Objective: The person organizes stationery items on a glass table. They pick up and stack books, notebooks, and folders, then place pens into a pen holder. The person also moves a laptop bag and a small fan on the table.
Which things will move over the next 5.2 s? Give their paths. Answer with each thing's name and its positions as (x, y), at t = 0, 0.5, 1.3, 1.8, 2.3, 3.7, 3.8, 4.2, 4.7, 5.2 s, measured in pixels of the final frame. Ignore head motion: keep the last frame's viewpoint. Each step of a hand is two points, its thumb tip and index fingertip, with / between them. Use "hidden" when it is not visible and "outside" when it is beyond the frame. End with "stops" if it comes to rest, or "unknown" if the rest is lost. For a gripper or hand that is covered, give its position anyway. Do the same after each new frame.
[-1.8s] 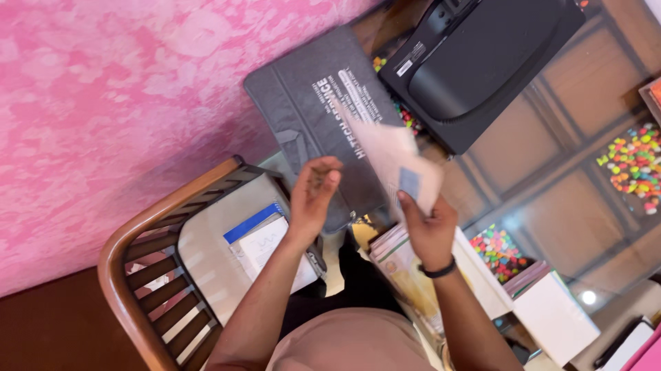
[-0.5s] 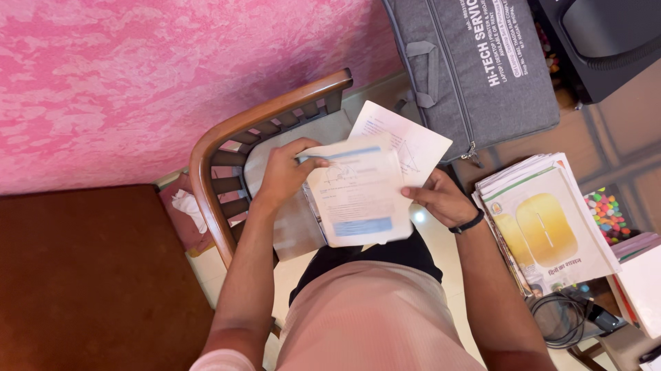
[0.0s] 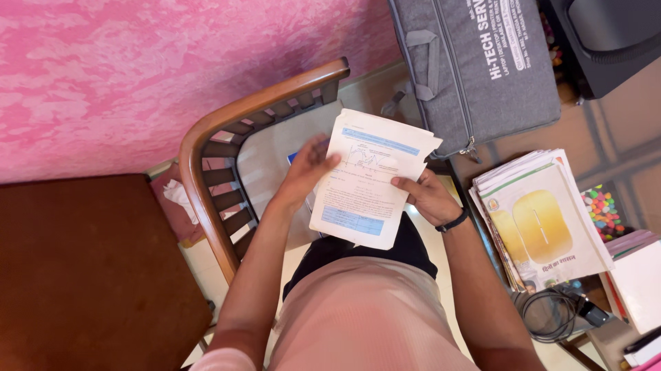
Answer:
loose printed pages with blue bands: (370, 180) (342, 207) (330, 198) (327, 198) (321, 199) (334, 177) stops
black computer monitor: (615, 39) (615, 39) (615, 39) (615, 39) (615, 39) (615, 39) (615, 39) outside outside outside
left hand: (339, 155)/(328, 132) (324, 212)/(319, 209) (311, 207)/(307, 203) (306, 208)/(300, 202) (301, 210)/(293, 204) (375, 124)/(375, 115) (423, 108)/(425, 96) (499, 61)/(531, 34) (511, 43)/(547, 16) (542, 43)/(597, 7)
right hand: (396, 181)/(388, 168) (368, 195)/(368, 194) (353, 191)/(357, 186) (348, 195)/(350, 184) (343, 198)/(345, 184) (460, 137)/(469, 123) (507, 128)/(516, 120) (550, 103)/(554, 99) (547, 65)/(541, 66) (604, 63)/(610, 56)

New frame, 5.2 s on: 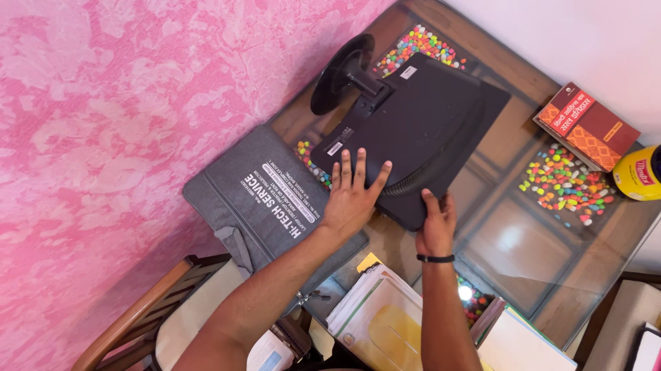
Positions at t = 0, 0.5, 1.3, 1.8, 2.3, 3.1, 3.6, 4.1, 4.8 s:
black computer monitor: (413, 136) (418, 69) (344, 34) (325, 51) (368, 54) stops
clear pen with blue cap: hidden hidden (382, 118) (382, 118) (382, 118) (382, 118) (384, 123) (382, 150) outside
yellow and black patterned pen: hidden hidden (342, 132) (342, 132) (353, 144) (365, 158) (361, 165) (363, 168) (415, 366)
silver and black pen: hidden (363, 177) hidden hidden hidden (375, 180) (392, 139) (400, 159) outside
left hand: (369, 192)/(388, 162) (354, 156)/(342, 98) (294, 116)/(280, 83) (287, 122)/(267, 91) (332, 210)/(327, 188) (355, 189)/(354, 178) (352, 194)/(353, 191) (359, 195)/(363, 184) outside/(412, 366)
right hand: (428, 191)/(432, 180) (393, 116)/(416, 92) (276, 55)/(316, 29) (261, 65)/(301, 36) (348, 184)/(348, 168) (371, 187)/(379, 177) (391, 144)/(395, 131) (385, 161)/(385, 159) outside

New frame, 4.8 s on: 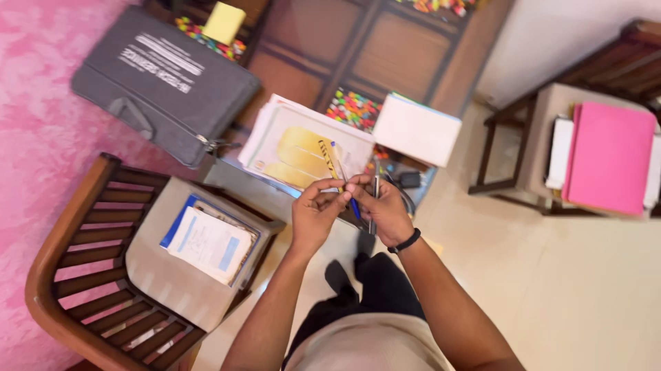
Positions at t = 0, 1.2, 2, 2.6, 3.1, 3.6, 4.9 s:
clear pen with blue cap: (346, 183) outside outside outside outside hidden hidden
yellow and black patterned pen: (330, 165) outside outside outside outside hidden hidden
silver and black pen: (374, 196) (601, 44) outside outside outside outside outside
left hand: (348, 194)/(344, 181) (543, 52)/(548, 46) outside outside outside outside outside
right hand: (351, 186)/(350, 182) (616, 52)/(586, 29) outside outside outside outside outside

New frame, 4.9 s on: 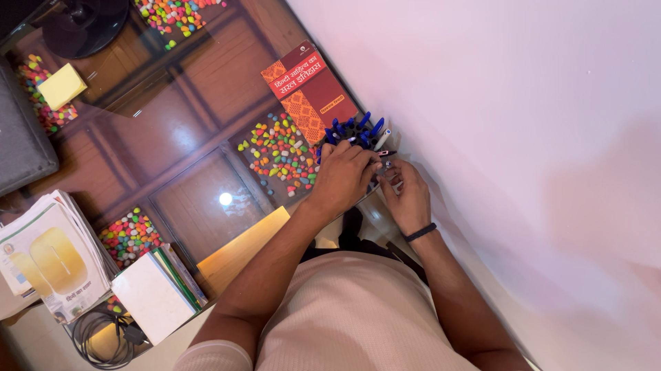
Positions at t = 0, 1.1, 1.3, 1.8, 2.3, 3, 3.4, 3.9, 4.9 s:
pink folder: (404, 337) (404, 337) (404, 337) (404, 337) (404, 337) (404, 337) (404, 337) outside (236, 316)
left hand: (379, 166)/(376, 161) (306, 142)/(312, 139) (306, 139)/(301, 132) (295, 122)/(274, 99) (274, 191)/(272, 175) (331, 360)/(334, 351) outside outside outside/(170, 370)
right hand: (380, 179)/(390, 163) (377, 173)/(382, 158) (372, 177)/(379, 157) (364, 182)/(376, 162) (318, 238)/(327, 223) outside outside outside outside

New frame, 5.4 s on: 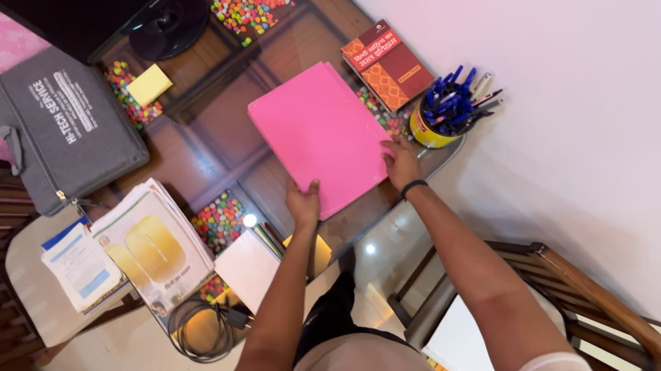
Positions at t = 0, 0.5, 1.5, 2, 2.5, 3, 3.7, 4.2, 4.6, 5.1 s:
pink folder: (324, 139) (324, 124) (438, 238) stops
white file with black spine: (454, 338) (454, 338) (454, 338) outside outside (452, 283) (306, 135) (310, 133) (351, 138) (351, 138)
left hand: (316, 179)/(299, 171) (328, 168)/(294, 162) outside/(514, 367) outside/(543, 357) outside outside/(428, 365) (291, 185)/(279, 177) (297, 180)/(268, 172) (286, 184)/(266, 177) (429, 313)/(427, 307)
right hand: (384, 156)/(382, 142) (387, 147)/(384, 129) outside outside outside outside/(497, 342) (357, 155)/(358, 137) (357, 141)/(360, 124) (354, 160)/(356, 147) (481, 322)/(479, 318)

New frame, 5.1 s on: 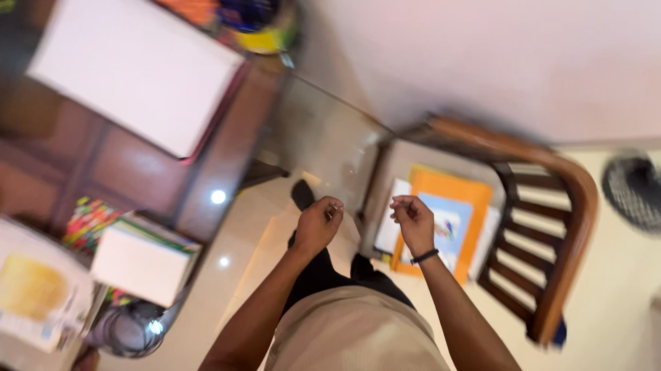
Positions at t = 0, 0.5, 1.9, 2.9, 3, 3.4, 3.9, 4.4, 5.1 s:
light blue notebook with bird picture: (442, 229) (442, 229) (343, 235) (121, 181) (106, 191) (93, 202) stops
stack of booklets with yellow and white cover: (36, 286) (36, 286) (36, 286) (36, 286) (36, 286) (47, 290) (45, 277) (16, 316) (16, 316)
left hand: (341, 210)/(339, 206) (449, 287)/(444, 275) (300, 324)/(290, 318) (105, 237)/(97, 238) (87, 246)/(79, 246) (53, 329)/(42, 338) (64, 314)/(42, 322) outside outside
right hand: (397, 203)/(395, 200) (509, 315)/(519, 310) (367, 301)/(370, 286) (156, 189)/(153, 176) (143, 197)/(134, 176) (82, 273)/(73, 252) (100, 261)/(78, 243) outside (70, 331)/(65, 320)

